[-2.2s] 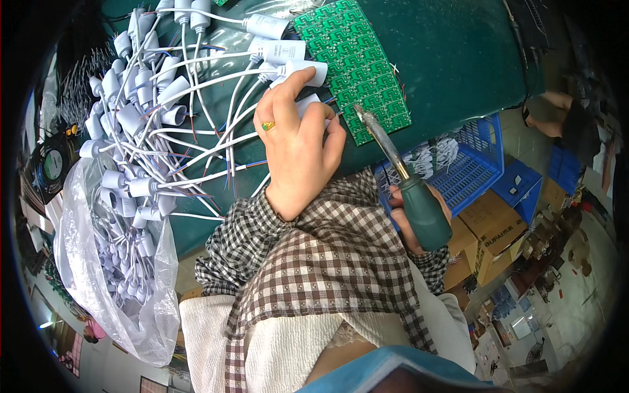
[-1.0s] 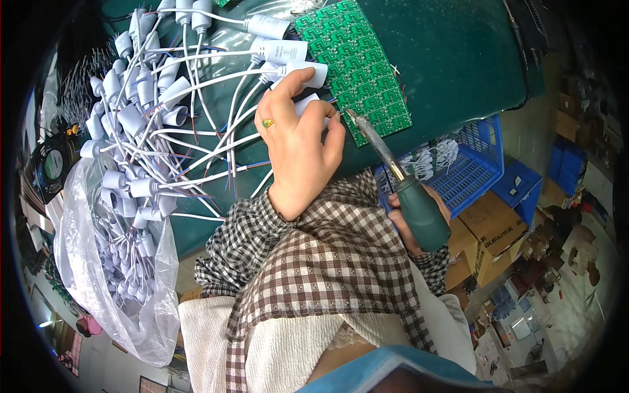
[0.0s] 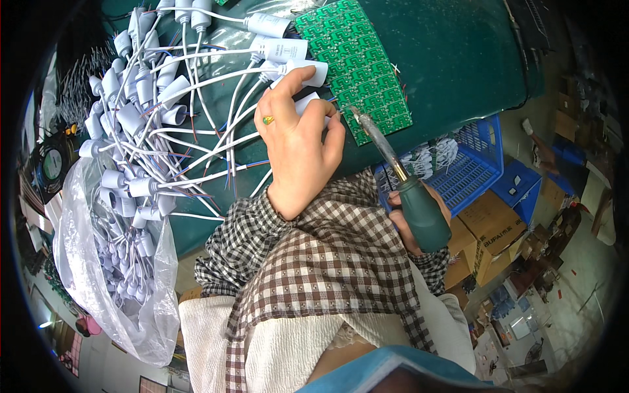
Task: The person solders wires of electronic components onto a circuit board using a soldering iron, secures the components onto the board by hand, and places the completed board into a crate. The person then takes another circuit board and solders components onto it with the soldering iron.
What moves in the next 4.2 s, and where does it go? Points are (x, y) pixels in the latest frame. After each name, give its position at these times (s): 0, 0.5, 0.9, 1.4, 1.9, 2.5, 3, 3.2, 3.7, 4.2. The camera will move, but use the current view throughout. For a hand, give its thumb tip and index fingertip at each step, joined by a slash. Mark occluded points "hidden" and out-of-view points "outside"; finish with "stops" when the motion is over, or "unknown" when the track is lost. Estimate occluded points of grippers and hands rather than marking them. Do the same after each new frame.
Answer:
green soldering gun: (412, 189) (412, 189) (417, 182) (436, 162) (438, 154) (438, 161) (445, 169) (443, 173) (442, 166) (445, 171)
white lamp socket with cable: (183, 8) (183, 8) (183, 8) (183, 8) (187, 5) hidden (334, 146) (334, 144) (343, 162) (316, 136)
white lamp socket with cable: (326, 121) (327, 121) (323, 124) (317, 129) (317, 129) (317, 129) (317, 129) (317, 129) (328, 128) (318, 104)
right hand: (380, 215)/(397, 188) (381, 214)/(397, 186) (386, 208)/(402, 181) (407, 186)/(417, 169) (411, 178)/(418, 164) (407, 182)/(420, 162) (414, 189)/(426, 169) (413, 192)/(424, 174) (413, 187)/(424, 167) (416, 190)/(425, 173)

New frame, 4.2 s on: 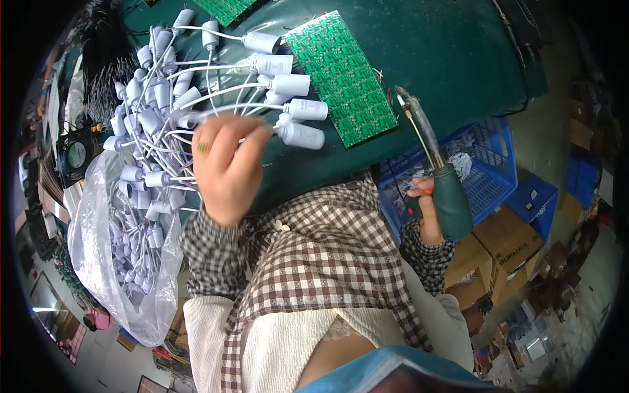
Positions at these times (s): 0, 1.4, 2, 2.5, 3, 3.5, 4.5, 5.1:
green soldering gun: (444, 176) (443, 187) (420, 202) (410, 203) (404, 200) (411, 202) (414, 200) (415, 199)
left hand: (257, 138)/(268, 127) (329, 137)/(326, 129) (329, 136)/(325, 128) unknown
right hand: (414, 195)/(424, 178) (411, 211)/(425, 188) (388, 226)/(401, 205) (381, 227)/(397, 204) (377, 224)/(393, 204) (380, 226)/(396, 204) (383, 225)/(399, 199) (384, 222)/(400, 199)

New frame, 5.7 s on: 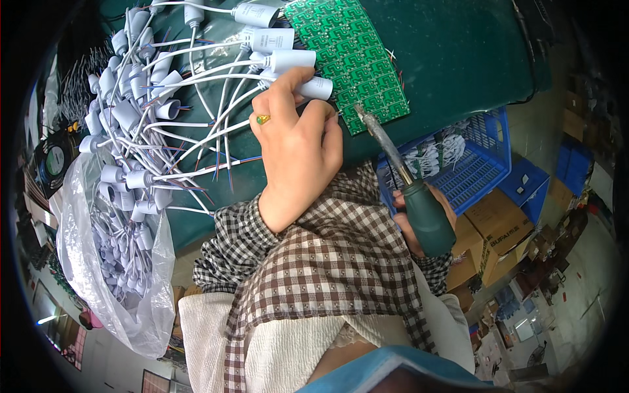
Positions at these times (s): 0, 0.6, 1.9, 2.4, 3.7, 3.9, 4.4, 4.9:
green soldering gun: (417, 191) (412, 190) (416, 191) (433, 172) (468, 134) (472, 140) (467, 148) (469, 154)
white lamp socket with cable: hidden hidden hidden hidden hidden hidden (92, 62) (281, 126)
left hand: (328, 121)/(327, 113) (328, 120)/(328, 111) (329, 121)/(328, 115) (322, 116)/(321, 109) (157, 38)/(139, 37) (149, 33)/(139, 36) (72, 64)/(64, 74) (227, 141)/(227, 130)
right hand: (384, 216)/(401, 191) (382, 216)/(397, 192) (384, 216)/(399, 191) (402, 197)/(417, 168) (452, 150)/(455, 122) (456, 159)/(460, 129) (451, 169)/(450, 134) (449, 177)/(443, 151)

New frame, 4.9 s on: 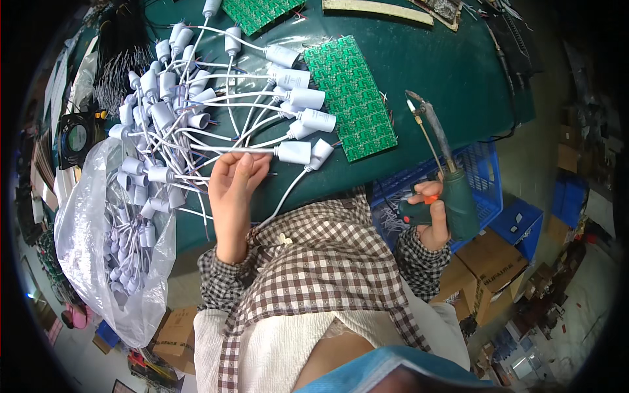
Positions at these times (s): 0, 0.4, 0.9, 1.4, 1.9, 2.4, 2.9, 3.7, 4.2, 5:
green soldering gun: (453, 182) (453, 190) (443, 190) (443, 189) (428, 183) (410, 184) (415, 168) (437, 200) (423, 217) (407, 225)
white lamp socket with cable: (294, 152) (304, 156) (318, 165) (334, 182) (349, 198) (348, 213) (346, 205) (337, 162) hidden hidden
left hand: (247, 157)/(247, 149) (303, 169)/(309, 146) (320, 178)/(320, 169) (350, 176)/(348, 161) (368, 200)/(358, 182) (364, 217)/(359, 206) (359, 205)/(359, 199) (335, 162)/(335, 152) stops
right hand: (436, 203)/(431, 181) (433, 211)/(433, 181) (424, 213)/(423, 187) (423, 213)/(415, 192) (384, 211)/(395, 187) (373, 204)/(380, 197) (372, 195)/(388, 171) (406, 219)/(412, 209) (394, 239)/(408, 211) (380, 244)/(396, 221)

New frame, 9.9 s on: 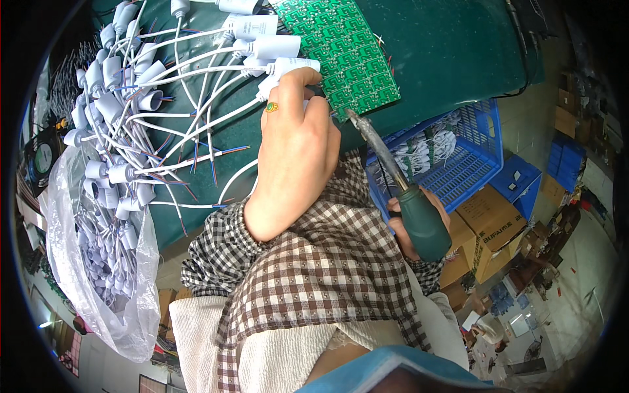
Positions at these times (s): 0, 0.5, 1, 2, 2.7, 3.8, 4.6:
green soldering gun: (411, 198) (424, 191) (447, 168) (506, 29) (495, 17) (531, 4) (531, 4)
white lamp socket with cable: hidden hidden hidden (302, 138) (326, 132) stops
left hand: (323, 121)/(322, 109) (323, 121)/(321, 108) (320, 123)/(317, 113) (273, 153)/(259, 123) (202, 210)/(187, 190) unknown
right hand: (379, 220)/(396, 197) (389, 216)/(398, 195) (419, 191)/(419, 177) (511, 26)/(489, 13) (493, 29)/(494, 44) (203, 190)/(180, 174) (386, 34)/(403, 9)

